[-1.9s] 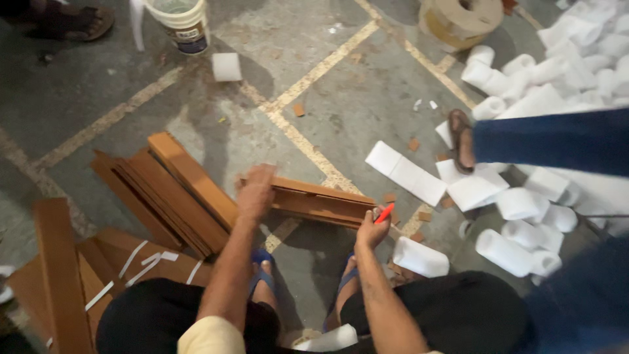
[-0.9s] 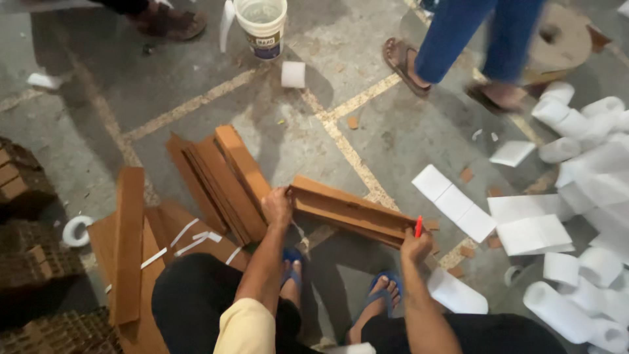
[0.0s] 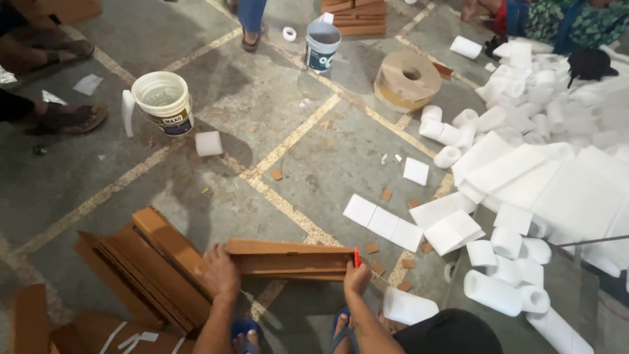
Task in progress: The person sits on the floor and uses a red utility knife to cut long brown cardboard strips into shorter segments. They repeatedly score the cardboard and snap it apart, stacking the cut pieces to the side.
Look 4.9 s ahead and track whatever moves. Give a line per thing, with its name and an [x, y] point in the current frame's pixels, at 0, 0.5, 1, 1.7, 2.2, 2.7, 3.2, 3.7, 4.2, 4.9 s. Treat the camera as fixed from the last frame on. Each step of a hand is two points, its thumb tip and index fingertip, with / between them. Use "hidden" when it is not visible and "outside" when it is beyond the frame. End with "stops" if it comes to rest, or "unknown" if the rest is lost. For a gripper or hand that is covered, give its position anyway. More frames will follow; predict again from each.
red utility knife: [357, 259] [358, 253] [338, 256] [305, 270] [306, 270] [303, 262] [303, 259] [305, 263] [305, 266] [313, 286]
notched brown cardboard angle strip: [293, 256] [294, 253] [300, 248] [298, 249] [298, 249] [301, 254] [299, 250] [301, 253] [304, 253] [305, 260]
left hand: [225, 257]/[222, 244] [274, 249]/[278, 245] [284, 252]/[285, 249] [285, 250]/[286, 249] [286, 249]/[287, 249] [290, 256]/[292, 250] [288, 253]/[294, 246] [289, 252]/[294, 247] stops
right hand: [349, 255]/[355, 253] [348, 249]/[356, 243] [332, 266]/[343, 250] [303, 282]/[310, 266] [302, 279]/[312, 271] [305, 272]/[310, 268] [304, 272]/[310, 270] [302, 272]/[309, 272] [306, 273]/[311, 273] [311, 296]/[319, 294]

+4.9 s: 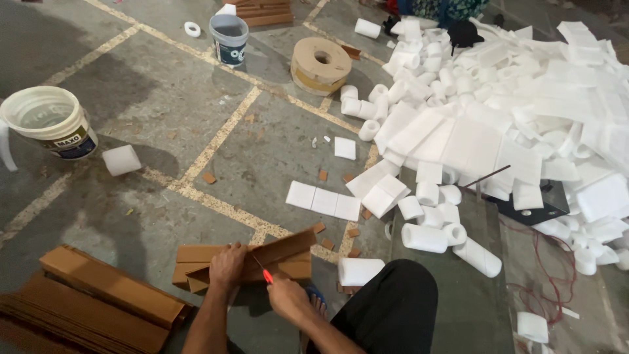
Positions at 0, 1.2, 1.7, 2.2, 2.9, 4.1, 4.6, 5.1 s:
red utility knife: [268, 277] [284, 271] [287, 277] [290, 268] [269, 266] [260, 250] [259, 248] [255, 324]
brown cardboard angle strip: [253, 267] [251, 262] [254, 265] [257, 263] [246, 259] [235, 250] [241, 255] [254, 262]
left hand: [240, 254]/[242, 251] [239, 251]/[246, 246] [240, 254]/[246, 249] [244, 253]/[248, 247] [245, 248]/[246, 246] [249, 247]/[251, 243] [248, 248]/[250, 245] [245, 268]/[248, 241]
right hand: [269, 286]/[276, 283] [283, 270]/[277, 272] [285, 273]/[281, 283] [288, 268]/[286, 254] [272, 276]/[276, 260] [264, 263]/[272, 259] [265, 256]/[271, 254] [279, 290]/[282, 285]

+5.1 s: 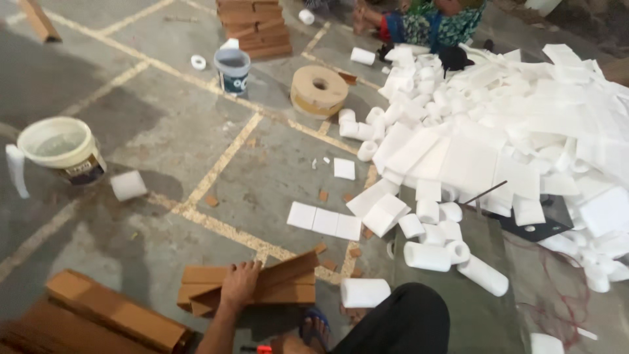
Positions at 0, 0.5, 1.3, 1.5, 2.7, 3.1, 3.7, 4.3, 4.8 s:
red utility knife: [261, 349] [266, 343] [273, 334] stops
notched brown cardboard angle strip: [260, 274] [269, 268] [265, 236] [276, 202] [298, 247] [266, 253] [273, 242] [244, 236] [238, 232]
brown cardboard angle strip: [258, 285] [266, 276] [265, 280] [271, 279] [261, 299] stops
left hand: [253, 290]/[256, 263] [255, 286]/[257, 262] [248, 290]/[253, 269] [266, 269]/[263, 245] [272, 270]/[269, 262] [267, 268]/[266, 258] [260, 259]/[259, 235] [239, 251]/[231, 225] [237, 255]/[221, 226]
right hand: [286, 313]/[290, 308] [270, 273]/[268, 261] [279, 235]/[274, 232] [299, 209]/[295, 199] [292, 271]/[291, 274] [284, 259]/[285, 273] [293, 281]/[295, 281] [337, 215]/[334, 209] [269, 279]/[262, 271]

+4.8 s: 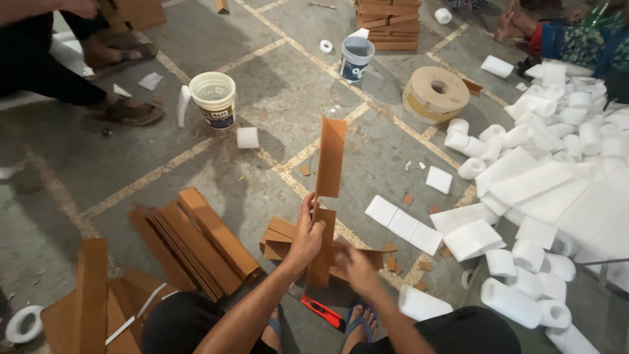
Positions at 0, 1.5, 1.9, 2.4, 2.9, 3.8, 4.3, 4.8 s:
notched brown cardboard angle strip: [325, 203] [291, 151] [288, 148] [258, 138] [236, 152] [372, 191] [332, 207] [328, 217]
brown cardboard angle strip: [332, 258] [204, 251] [173, 275] [146, 265] [52, 338] stops
left hand: [319, 222]/[313, 192] [284, 144]/[289, 142] [279, 144]/[285, 142] [243, 139]/[254, 136] [219, 146]/[232, 147] [251, 217]/[231, 213] [228, 259]/[201, 254] [239, 247]/[218, 243]
right hand: [339, 255]/[334, 246] [261, 256]/[253, 245] [236, 267]/[227, 261] [193, 266]/[184, 260] [162, 266]/[151, 261] [386, 220]/[381, 206] [363, 243]/[362, 226] [358, 244]/[351, 233]

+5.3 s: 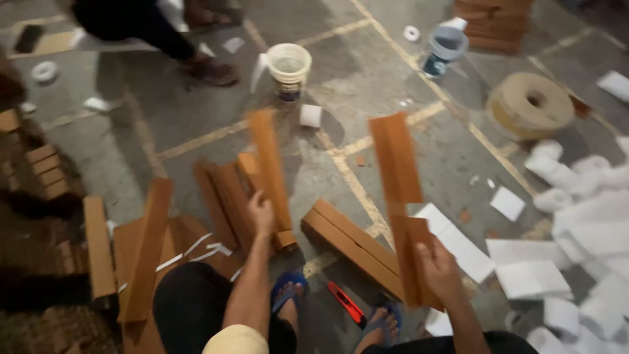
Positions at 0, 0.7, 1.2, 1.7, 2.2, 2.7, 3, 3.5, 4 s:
notched brown cardboard angle strip: [405, 211] [514, 227] [518, 219] [563, 236] [505, 224] [402, 260] [376, 243] [365, 244] [369, 239]
brown cardboard angle strip: [269, 172] [386, 245] [383, 243] [424, 217] [417, 232] [387, 274] [360, 255] [357, 251] [362, 248]
left hand: [267, 197]/[263, 187] [348, 226]/[358, 225] [344, 238]/[342, 235] [395, 243]/[408, 251] [375, 237]/[376, 232] [331, 225]/[334, 220] [313, 213]/[316, 204] [314, 229]/[316, 220] [312, 223]/[310, 219]
right hand: [423, 246]/[423, 235] [506, 254]/[493, 242] [508, 251]/[497, 238] [545, 265]/[532, 250] [497, 255]/[512, 245] [443, 281]/[436, 274] [410, 264]/[403, 256] [397, 251]/[393, 246] [419, 256]/[431, 253]

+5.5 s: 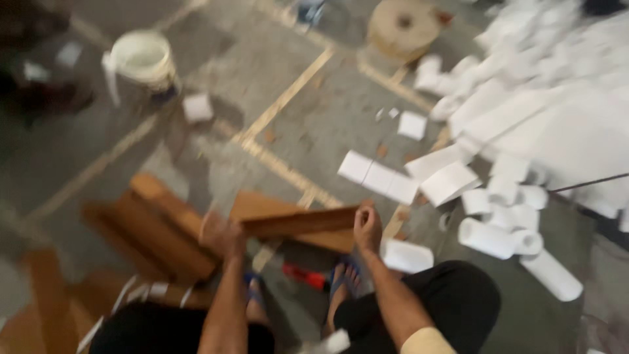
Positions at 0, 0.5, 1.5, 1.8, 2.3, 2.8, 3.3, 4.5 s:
red utility knife: [306, 276] [289, 272] [322, 268] [325, 242] [324, 239] [324, 230] [308, 238] [305, 224]
left hand: [236, 216]/[215, 204] [283, 219]/[284, 218] [284, 216]/[286, 213] [286, 222]/[287, 219] [283, 219]/[284, 218] [289, 220]/[288, 221] [288, 219]/[290, 218] [291, 221]/[294, 214]
right hand: [356, 210]/[361, 209] [298, 266]/[299, 260] [337, 279]/[331, 271] [330, 254]/[329, 242] [318, 234]/[326, 230] [319, 236]/[326, 228] [306, 246]/[311, 235] [309, 233]/[312, 231]

